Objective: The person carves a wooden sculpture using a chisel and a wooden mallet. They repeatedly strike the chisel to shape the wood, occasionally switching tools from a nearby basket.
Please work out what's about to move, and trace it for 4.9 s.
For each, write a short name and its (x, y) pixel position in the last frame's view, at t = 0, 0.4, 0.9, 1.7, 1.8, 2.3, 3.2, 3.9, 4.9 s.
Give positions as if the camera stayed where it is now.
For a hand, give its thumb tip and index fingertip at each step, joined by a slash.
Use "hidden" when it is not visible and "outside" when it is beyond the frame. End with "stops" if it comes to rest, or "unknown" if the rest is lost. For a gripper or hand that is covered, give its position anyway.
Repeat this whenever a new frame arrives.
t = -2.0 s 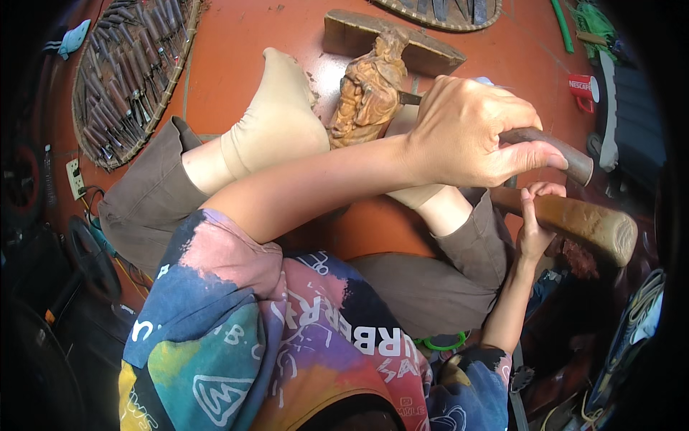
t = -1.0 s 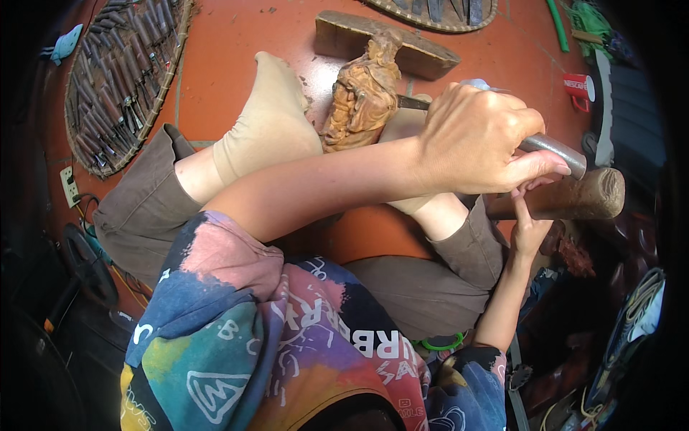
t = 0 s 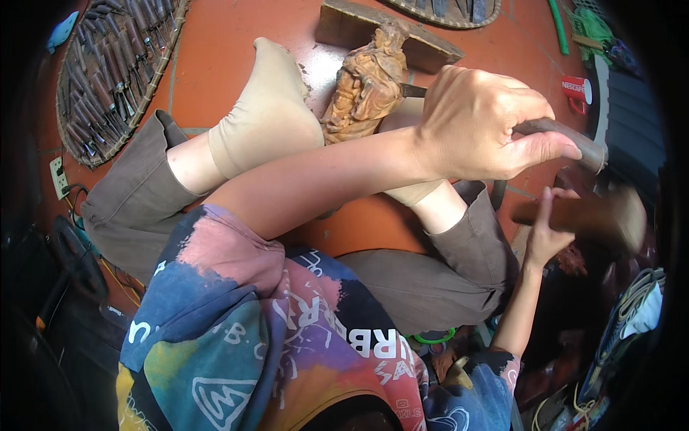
wooden-handled chisel: (521, 124) (520, 121) (527, 130) (523, 127) (526, 131) (519, 119) (502, 61) (536, 140) (518, 215)
long wooden mallet: (581, 215) (583, 220) (574, 205) (573, 203) (573, 204) (588, 217) hidden (619, 221) (579, 216)
left hand: (560, 155)/(539, 126) (557, 147)/(537, 119) (560, 167)/(533, 139) (556, 164)/(534, 128) (558, 169)/(532, 129) (569, 154)/(541, 115) (565, 67)/(533, 51) (571, 187)/(545, 140) (538, 248)/(516, 200)
right hand: (553, 193)/(562, 192) (548, 190)/(557, 188) (537, 186)/(551, 184) (536, 184)/(548, 183) (536, 185)/(548, 184) (557, 187)/(570, 187) (622, 203)/(633, 189) (569, 220)/(591, 203) (534, 196)/(544, 192)

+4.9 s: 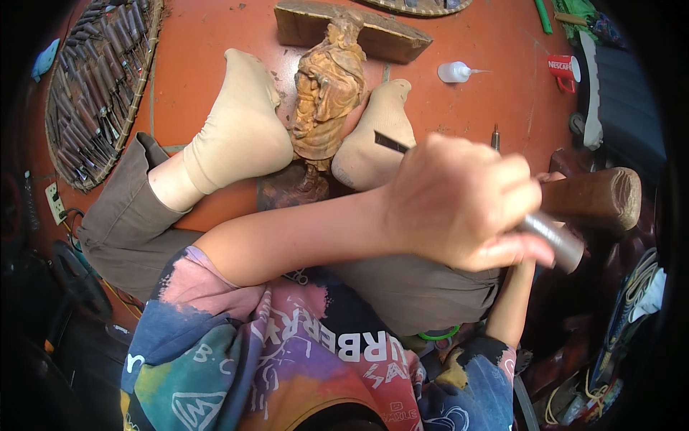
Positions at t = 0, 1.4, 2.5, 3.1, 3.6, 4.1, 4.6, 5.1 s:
wooden-handled chisel: (504, 207) (466, 152) (339, 262) (360, 221) (385, 225) (371, 219) (352, 207) (398, 311)
long wooden mallet: (576, 198) (552, 237) (509, 209) (461, 272) (462, 324) (479, 349) (477, 330) (444, 360)
left hand: (529, 240)/(500, 190) (496, 182)/(467, 151) (360, 359)/(329, 298) (390, 275)/(337, 245) (423, 242)/(357, 228) (408, 220)/(345, 216) (388, 197)/(331, 201) (418, 359)/(372, 313)
right hand: (526, 181)/(536, 176) (505, 180)/(523, 178) (456, 194)/(480, 160) (453, 221)/(487, 195) (499, 273)/(511, 269) (509, 281)/(520, 278) (520, 299)/(531, 288) (484, 298)/(493, 304)

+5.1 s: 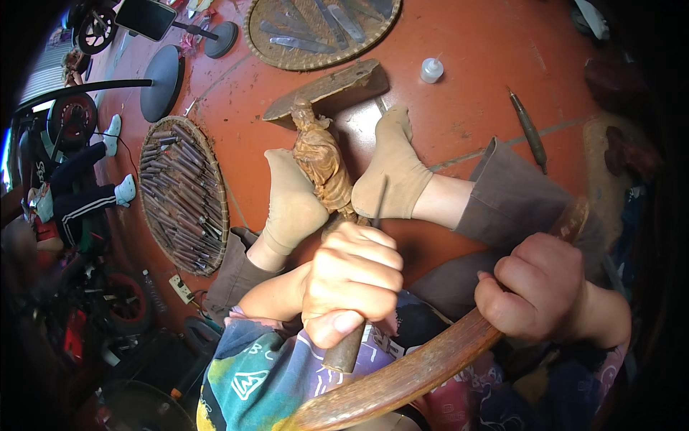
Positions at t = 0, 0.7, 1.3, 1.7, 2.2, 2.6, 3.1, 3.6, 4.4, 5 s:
wooden-handled chisel: (356, 300) (305, 249) (307, 235) (312, 230) (314, 227) (369, 283) (309, 255) (311, 232) (310, 234) (309, 249)
long wooden mallet: (447, 350) (442, 298) (446, 312) (454, 292) (462, 295) (479, 319) (459, 315) (462, 329) (449, 293) (446, 313)
left hand: (352, 329)/(356, 306) (283, 259)/(320, 259) (279, 231)/(324, 241) (285, 225)/(328, 236) (293, 219)/(329, 231) (369, 334)/(382, 289) (294, 273)/(324, 263) (285, 227)/(326, 241) (290, 230)/(326, 239) (286, 262)/(329, 255)
right hand: (494, 283)/(497, 288) (475, 252)/(475, 259) (510, 252)/(510, 248) (524, 258)/(520, 238) (533, 251)/(533, 231) (509, 248)/(508, 260) (489, 244)/(487, 255) (490, 251)/(498, 255) (517, 231)/(509, 228) (494, 241)/(493, 240)

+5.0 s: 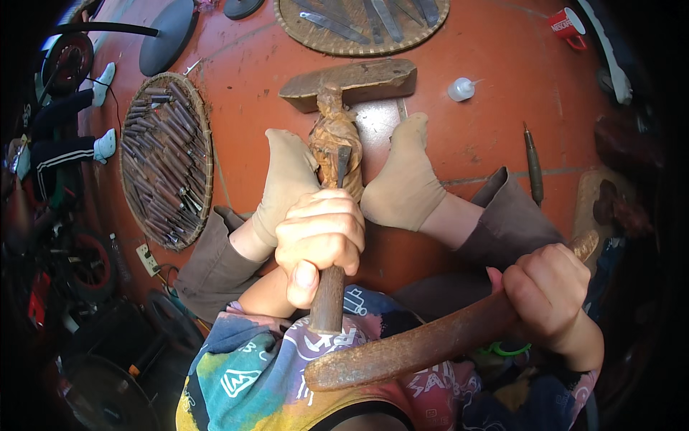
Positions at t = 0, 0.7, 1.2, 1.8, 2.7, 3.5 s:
wooden-handled chisel: (333, 261) (312, 245) (314, 237) (471, 182) (467, 165) (470, 157)
long wooden mallet: (452, 334) (443, 347) (444, 320) (606, 167) (598, 144) (602, 143)
left hand: (314, 277)/(346, 266) (286, 248)/(331, 248) (287, 238)/(326, 243) (512, 214)/(504, 185) (507, 188)/(486, 161) (517, 180)/(492, 154)
right hand: (503, 273)/(508, 274) (503, 281)/(500, 289) (523, 285)/(520, 289) (537, 181)/(556, 163) (537, 183)/(549, 148) (534, 187)/(550, 142)

